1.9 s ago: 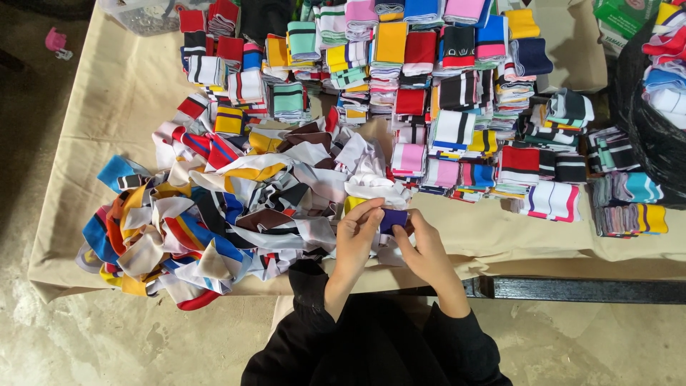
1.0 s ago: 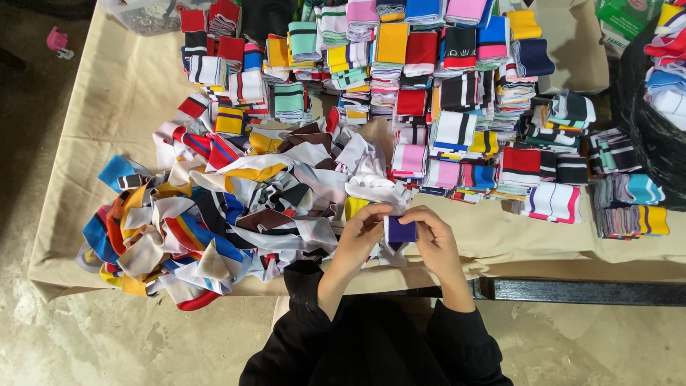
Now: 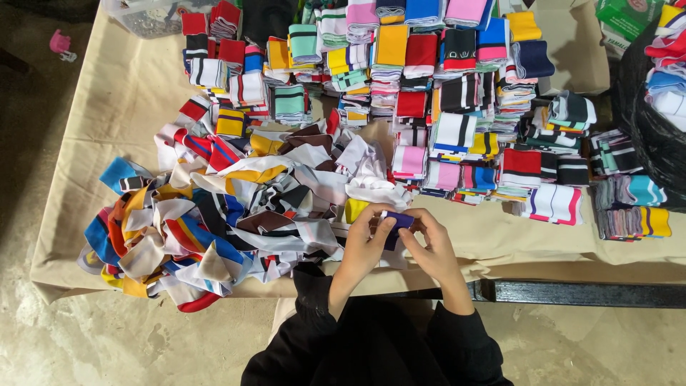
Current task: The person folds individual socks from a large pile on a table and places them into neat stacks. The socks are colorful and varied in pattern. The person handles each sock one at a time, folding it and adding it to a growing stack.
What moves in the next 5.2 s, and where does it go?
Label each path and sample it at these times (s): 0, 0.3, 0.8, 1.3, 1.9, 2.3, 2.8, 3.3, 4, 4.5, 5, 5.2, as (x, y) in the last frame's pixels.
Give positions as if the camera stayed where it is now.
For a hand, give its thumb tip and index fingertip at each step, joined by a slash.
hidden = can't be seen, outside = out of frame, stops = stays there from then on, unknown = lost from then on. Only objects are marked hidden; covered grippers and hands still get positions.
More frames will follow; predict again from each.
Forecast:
purple sock with white edge: (396, 226) (399, 222) (395, 230) (392, 223) (391, 226) (392, 233) (391, 226) (397, 224) (407, 137) stops
left hand: (391, 217)/(395, 209) (393, 220)/(395, 212) (383, 217)/(392, 212) (386, 216)/(392, 203) (382, 216)/(387, 202) (374, 218)/(380, 207) (386, 225)/(376, 200) (387, 225)/(384, 222) (403, 135)/(393, 132) (405, 138)/(398, 133) (382, 168)/(381, 154) (341, 194)/(339, 176)
right hand: (399, 230)/(397, 219) (406, 224)/(401, 219) (410, 222)/(400, 222) (409, 225)/(403, 204) (400, 225)/(394, 220) (405, 223)/(395, 221) (404, 225)/(398, 218) (406, 224)/(403, 221) (420, 221)/(412, 217) stops

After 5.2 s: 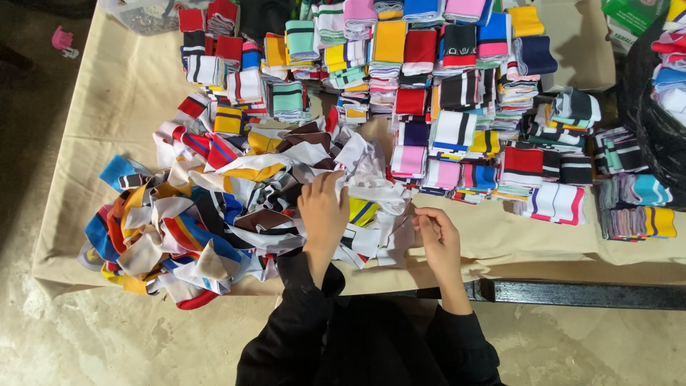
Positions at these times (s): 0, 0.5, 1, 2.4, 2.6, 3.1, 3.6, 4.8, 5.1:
navy sock with orange and red stripes: (309, 175) (307, 177) (328, 198) (371, 211) (368, 212) (328, 205) (346, 205) (354, 215) (365, 217)
white and mustard yellow sock: (253, 170) (253, 170) (253, 170) (252, 184) (238, 190) (268, 192) stops
left hand: (343, 191)/(341, 172) (331, 184)/(329, 179) (366, 219)/(368, 214) (283, 172)/(287, 167) (262, 164)/(266, 156) (378, 235)/(373, 217) (313, 186)/(308, 172) (365, 211)/(375, 194) (373, 203)/(387, 224)
right hand: (423, 215)/(415, 211) (404, 221)/(398, 210) (386, 207)/(371, 204) (491, 228)/(487, 228) (514, 226)/(509, 229) (383, 230)/(384, 217) (434, 223)/(435, 231) (410, 225)/(421, 218) (403, 217)/(415, 210)

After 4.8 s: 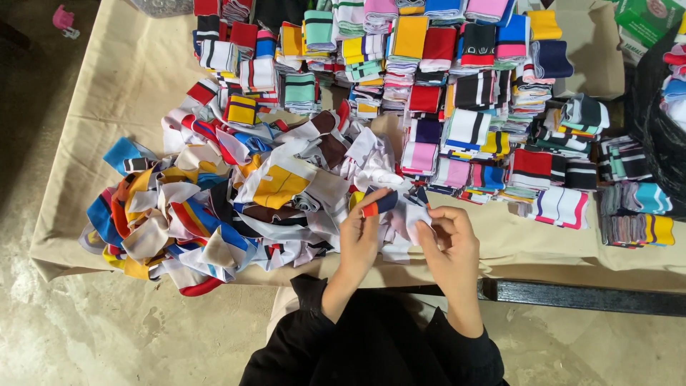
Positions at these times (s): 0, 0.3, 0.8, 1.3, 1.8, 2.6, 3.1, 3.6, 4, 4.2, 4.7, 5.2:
navy sock with orange and red stripes: (394, 209) (397, 211) (396, 208) (398, 213) (408, 203) (406, 215) (408, 224) (409, 221) (405, 222) (413, 235) (409, 231) (409, 229)
left hand: (375, 209)/(386, 193) (383, 202)/(396, 224) (401, 224)/(403, 232) (410, 243)/(407, 233) (395, 200)/(404, 207) (390, 188)/(396, 192) (403, 206)/(409, 211) (402, 211)/(404, 202) (400, 217)/(404, 205) (402, 222)/(413, 216) (394, 211)/(405, 205) (401, 214)/(403, 213)
right hand: (419, 226)/(431, 219) (412, 217)/(425, 211) (419, 223)/(408, 205) (428, 226)/(434, 196) (413, 220)/(417, 200) (426, 237)/(429, 222) (420, 216)/(426, 206) (411, 226)/(416, 215) (417, 221)/(412, 221) (423, 216)/(415, 219) (429, 213)/(417, 216) (432, 210)/(418, 204)

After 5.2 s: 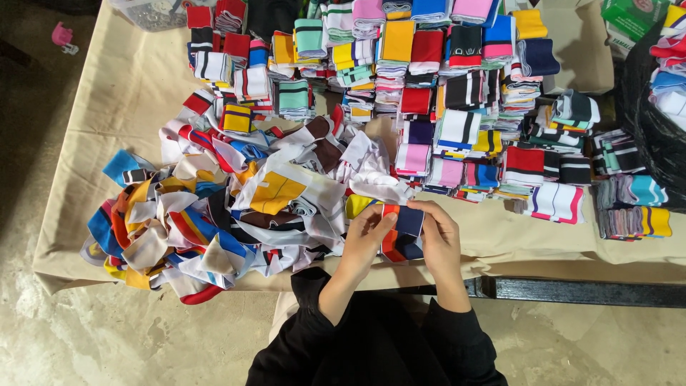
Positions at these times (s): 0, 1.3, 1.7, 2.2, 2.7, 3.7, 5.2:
right hand: (424, 209)/(409, 204) (425, 218)/(414, 229) (428, 213)/(412, 227) (433, 222)/(424, 198) (413, 223)/(408, 212) (415, 220)/(407, 214) (402, 223)/(398, 210)

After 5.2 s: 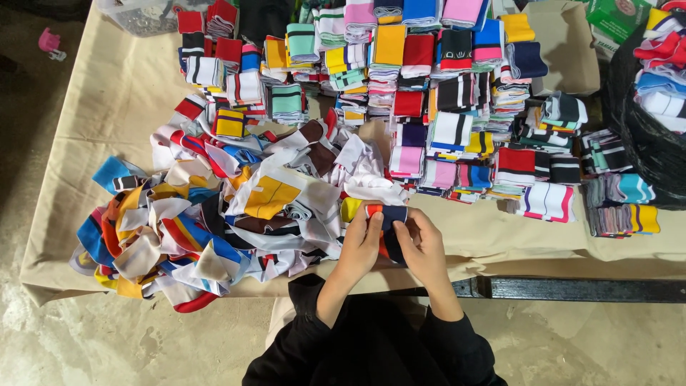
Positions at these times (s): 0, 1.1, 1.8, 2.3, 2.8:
left hand: (377, 211)/(388, 204) (374, 228)/(387, 213) (384, 218)/(387, 209) (379, 222)/(386, 223) (384, 228)/(385, 219)
right hand: (396, 220)/(392, 207) (405, 221)/(393, 225) (405, 227)/(399, 202) (402, 222)/(391, 213) (397, 232)/(393, 225)

